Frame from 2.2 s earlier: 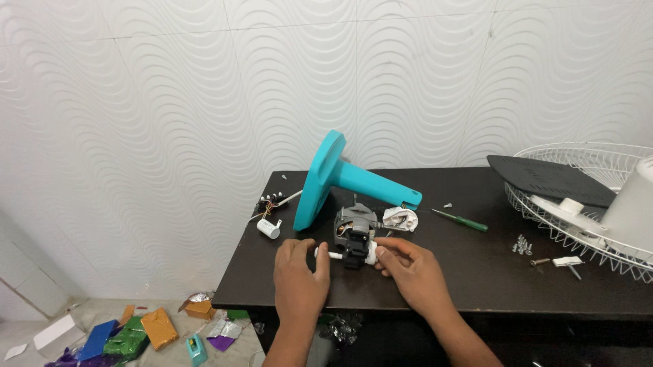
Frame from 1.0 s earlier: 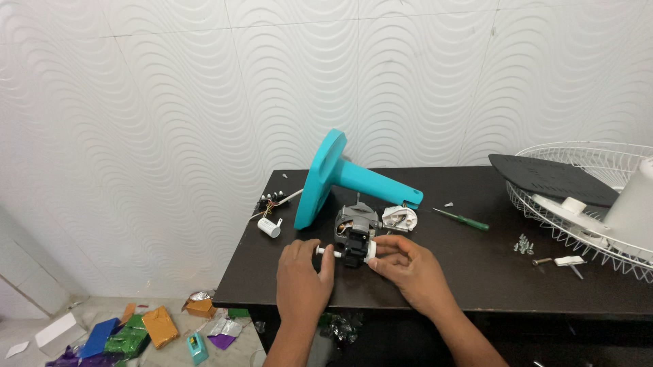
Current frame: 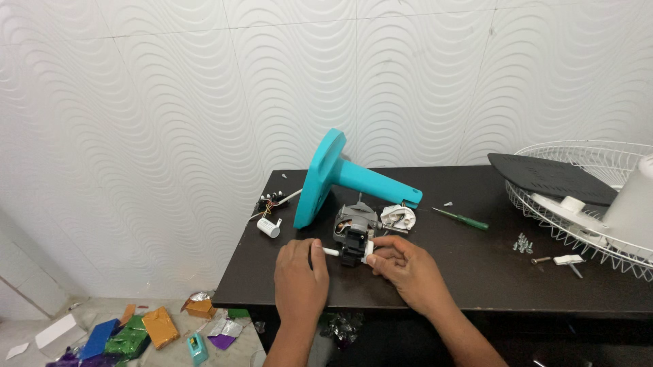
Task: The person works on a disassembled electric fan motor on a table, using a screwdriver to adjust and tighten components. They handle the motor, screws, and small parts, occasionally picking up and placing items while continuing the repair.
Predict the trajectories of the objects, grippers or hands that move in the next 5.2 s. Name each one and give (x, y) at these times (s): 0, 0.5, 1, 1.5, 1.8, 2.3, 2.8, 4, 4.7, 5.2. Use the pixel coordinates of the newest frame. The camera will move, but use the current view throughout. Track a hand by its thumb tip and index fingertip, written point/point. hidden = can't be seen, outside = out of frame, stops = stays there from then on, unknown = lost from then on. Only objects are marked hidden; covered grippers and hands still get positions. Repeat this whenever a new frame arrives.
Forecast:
left hand: (319, 244)/(316, 244) (312, 244)/(311, 237) (312, 243)/(311, 238) (313, 255)/(330, 243) (314, 254)/(335, 248) (315, 254)/(337, 248) (315, 256)/(338, 246) (316, 259)/(339, 247) stops

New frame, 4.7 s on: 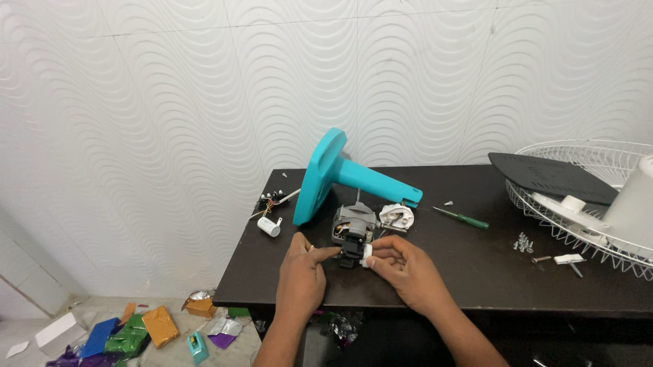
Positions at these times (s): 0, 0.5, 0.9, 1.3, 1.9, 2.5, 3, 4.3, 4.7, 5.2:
white plastic crank disc: (366, 255) (366, 257) (371, 251) (371, 252) (371, 254) (371, 251) (371, 252) (360, 262) (348, 255) (350, 253)
left hand: (315, 261)/(338, 248) (314, 262)/(338, 249) (321, 256)/(333, 241) (321, 254)/(329, 245) (320, 240)/(320, 245) (320, 239)/(321, 249) (329, 242)/(323, 243) (365, 267)/(332, 228) (352, 259)/(330, 231) (351, 255)/(335, 226)
right hand: (370, 260)/(370, 250) (369, 263)/(371, 249) (371, 261)/(372, 245) (373, 255)/(371, 247) (369, 263)/(369, 248) (369, 264)/(378, 246) (372, 255)/(374, 246) (372, 273)/(368, 260) (368, 289)/(370, 283) (385, 297)/(402, 304)

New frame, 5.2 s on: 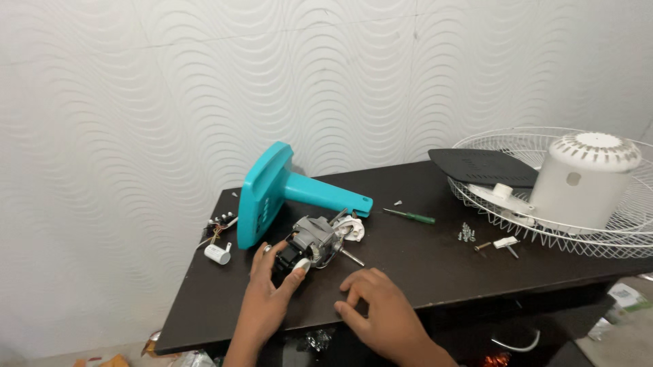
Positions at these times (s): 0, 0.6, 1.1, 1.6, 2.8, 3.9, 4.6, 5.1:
left hand: (302, 269)/(284, 242) (309, 280)/(289, 254) (302, 279)/(286, 257) (303, 277)/(286, 256) (303, 276)/(286, 252) (306, 274)/(287, 253) (307, 273)/(287, 252) (299, 263)/(278, 248)
right hand: (337, 308)/(354, 312) (510, 259)/(516, 253) (489, 240)/(484, 231) (485, 240)/(476, 224) (471, 228)/(471, 226) (472, 230)/(462, 228) (473, 230)/(463, 228) (420, 220)/(407, 222)

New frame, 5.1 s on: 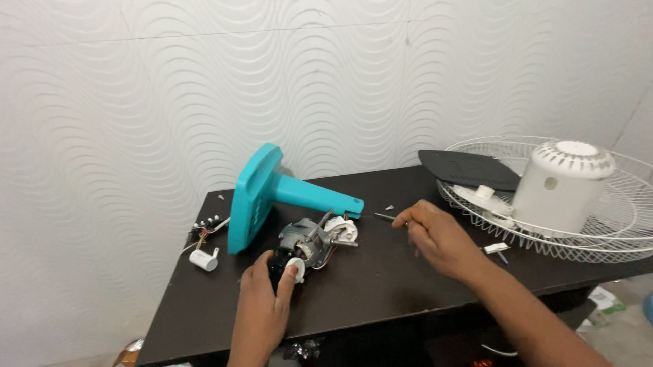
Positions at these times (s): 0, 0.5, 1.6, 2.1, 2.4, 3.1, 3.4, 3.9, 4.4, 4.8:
white plastic crank disc: (296, 269) (285, 267) (282, 263) stops
left hand: (291, 268)/(268, 253) (275, 262)/(266, 249) (271, 255)/(279, 255) (275, 254)/(282, 255) (275, 254)/(284, 258) (274, 251)/(284, 261) (276, 252)/(281, 251) stops
right hand: (412, 224)/(398, 226) (297, 261)/(294, 250) (284, 267)/(281, 256) (291, 264)/(290, 255) (291, 265)/(289, 256) (288, 267)/(289, 259) (287, 266)/(288, 260) (287, 265)/(288, 258) (293, 266)/(292, 258) (288, 268)/(285, 255)

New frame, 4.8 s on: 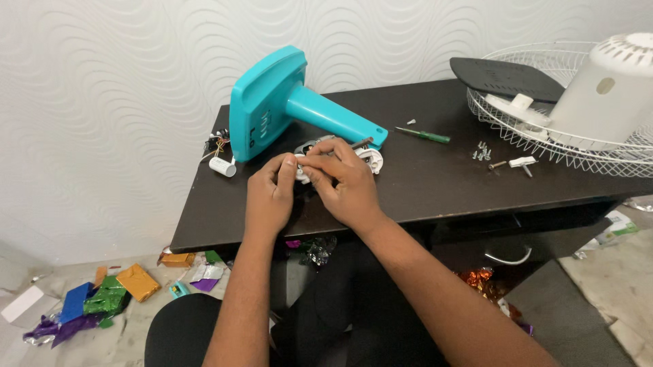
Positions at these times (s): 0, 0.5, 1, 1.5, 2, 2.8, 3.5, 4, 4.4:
right hand: (303, 170)/(300, 156) (304, 168)/(305, 159) (305, 168)/(302, 158) (305, 169)/(304, 160) (304, 169)/(302, 159) (306, 168)/(304, 159) (306, 170)/(310, 168) (309, 172)/(304, 161) (306, 170)/(306, 162)

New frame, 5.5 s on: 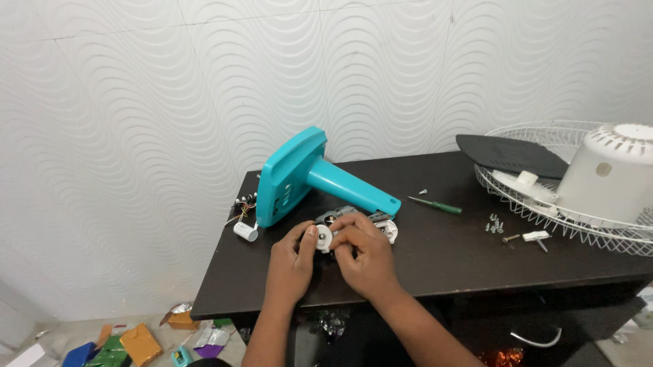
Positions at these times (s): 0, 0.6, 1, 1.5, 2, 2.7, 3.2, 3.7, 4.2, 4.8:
green-handled screwdriver: (437, 205) (437, 205) (437, 205) (437, 205) (437, 205) (437, 205) (437, 205) (437, 205) (433, 206) (389, 241)
right hand: (337, 241)/(332, 242) (337, 241)/(324, 235) (333, 240)/(330, 241) (339, 239)/(326, 224) (324, 239)/(330, 237) (325, 239)/(328, 229) (325, 239)/(326, 227) (331, 239)/(335, 235) (438, 215)/(449, 194) (397, 254)/(399, 244)

